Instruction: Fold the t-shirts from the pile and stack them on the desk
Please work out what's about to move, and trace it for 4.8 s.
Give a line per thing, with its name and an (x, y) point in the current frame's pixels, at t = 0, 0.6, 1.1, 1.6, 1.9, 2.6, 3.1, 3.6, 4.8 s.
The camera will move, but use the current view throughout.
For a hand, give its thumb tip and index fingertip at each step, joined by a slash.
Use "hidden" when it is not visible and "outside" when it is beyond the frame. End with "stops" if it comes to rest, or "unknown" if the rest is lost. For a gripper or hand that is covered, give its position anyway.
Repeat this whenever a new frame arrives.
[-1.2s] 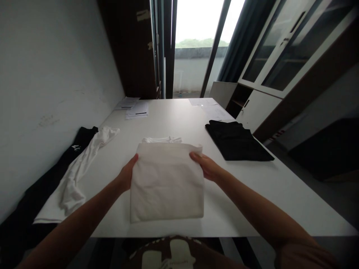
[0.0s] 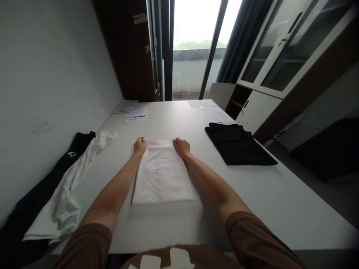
left hand: (146, 142)/(146, 137) (162, 151)/(160, 144) (149, 148)/(146, 141) (145, 149)/(144, 141) (147, 150)/(146, 142) (167, 159)/(165, 150) (161, 155)/(160, 147) stops
right hand: (176, 140)/(177, 142) (166, 150)/(164, 145) (167, 149)/(170, 142) (171, 147)/(174, 141) (171, 147)/(174, 142) (167, 150)/(168, 144) (164, 152)/(162, 146) (164, 153)/(162, 148) (163, 153)/(161, 150)

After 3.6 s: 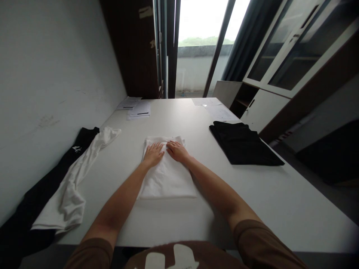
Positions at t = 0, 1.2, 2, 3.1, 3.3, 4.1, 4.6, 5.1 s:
left hand: (163, 152)/(163, 145) (163, 153)/(162, 145) (163, 156)/(161, 148) (181, 191)/(188, 177) (181, 192)/(189, 177) (193, 218)/(203, 197) (194, 226)/(206, 207) (189, 203)/(194, 185)
right hand: (167, 150)/(165, 145) (166, 150)/(164, 147) (167, 149)/(166, 145) (169, 147)/(167, 146) (169, 148)/(166, 145) (167, 149)/(166, 143) (175, 143)/(176, 138) (178, 142)/(179, 138)

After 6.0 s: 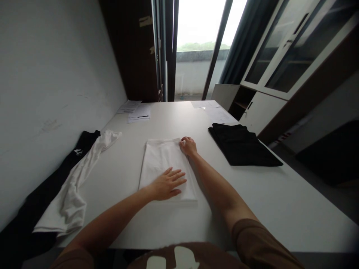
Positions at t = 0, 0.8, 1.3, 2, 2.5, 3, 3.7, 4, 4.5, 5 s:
left hand: (181, 192)/(187, 181) (177, 184)/(182, 175) (165, 168)/(167, 159) (164, 164)/(163, 154) (166, 158)/(165, 148) (168, 151)/(167, 144) (167, 149)/(165, 142) (157, 148)/(155, 141) (154, 151)/(151, 145) (170, 164)/(171, 154)
right hand: (181, 142)/(181, 141) (172, 147)/(169, 145) (166, 152)/(164, 146) (166, 151)/(166, 145) (172, 147)/(171, 145) (172, 147)/(173, 144) (173, 149)/(176, 143) (173, 150)/(176, 143) (175, 150)/(176, 143) (178, 149)/(176, 145)

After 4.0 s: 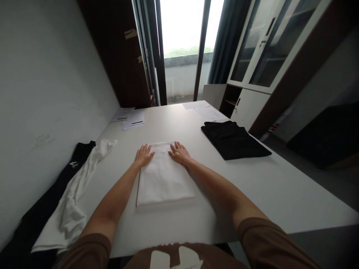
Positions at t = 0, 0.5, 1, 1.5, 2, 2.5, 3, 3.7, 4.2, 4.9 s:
left hand: (153, 153)/(151, 146) (150, 156)/(147, 150) (167, 166)/(167, 156) (180, 190)/(185, 176) (193, 208)/(199, 190) (194, 210)/(200, 194) (190, 212)/(196, 193) (192, 226)/(202, 207) (165, 173)/(166, 163) (159, 167)/(157, 159)

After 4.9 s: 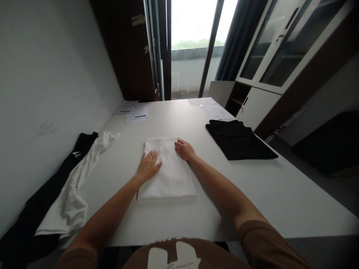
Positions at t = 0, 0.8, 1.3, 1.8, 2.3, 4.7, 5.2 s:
white folded garment: (165, 167) (165, 167) (163, 165) (162, 165) (167, 167) (241, 138) (240, 138)
left hand: (161, 163)/(159, 154) (181, 196)/(188, 184) (181, 197)/(189, 186) (181, 193)/(188, 184) (168, 166)/(171, 166) (152, 153)/(155, 154) (154, 153)/(155, 154)
right hand: (176, 148)/(174, 144) (176, 148)/(175, 144) (179, 146)/(185, 145) (176, 156)/(177, 151) (175, 152)/(172, 144) (257, 137)/(264, 136) (254, 134)/(258, 130)

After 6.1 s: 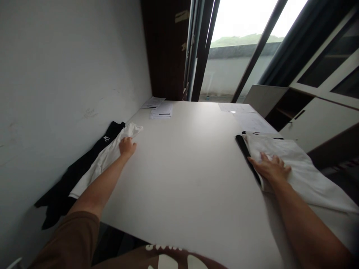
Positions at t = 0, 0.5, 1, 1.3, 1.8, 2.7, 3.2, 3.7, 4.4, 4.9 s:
crumpled white t-shirt: (104, 161) (103, 160) (156, 165) (167, 167) (189, 187) (184, 181) (184, 182) (186, 178) (184, 182) (186, 175)
left hand: (135, 144)/(134, 140) (132, 146)/(131, 145) (196, 166)/(195, 168) (183, 158)/(182, 157) (194, 164)/(192, 164) (174, 145)/(181, 142) (173, 144)/(178, 144) (177, 146)/(178, 145) (182, 150)/(184, 144) (168, 144)/(169, 142)
right hand: (250, 156)/(262, 153) (241, 158)/(253, 154) (214, 156)/(213, 150) (191, 151)/(195, 149) (193, 144)/(193, 148) (189, 146)/(190, 147) (194, 144)/(195, 148) (208, 139)/(208, 144) (185, 147)/(185, 149) (211, 138)/(208, 144)

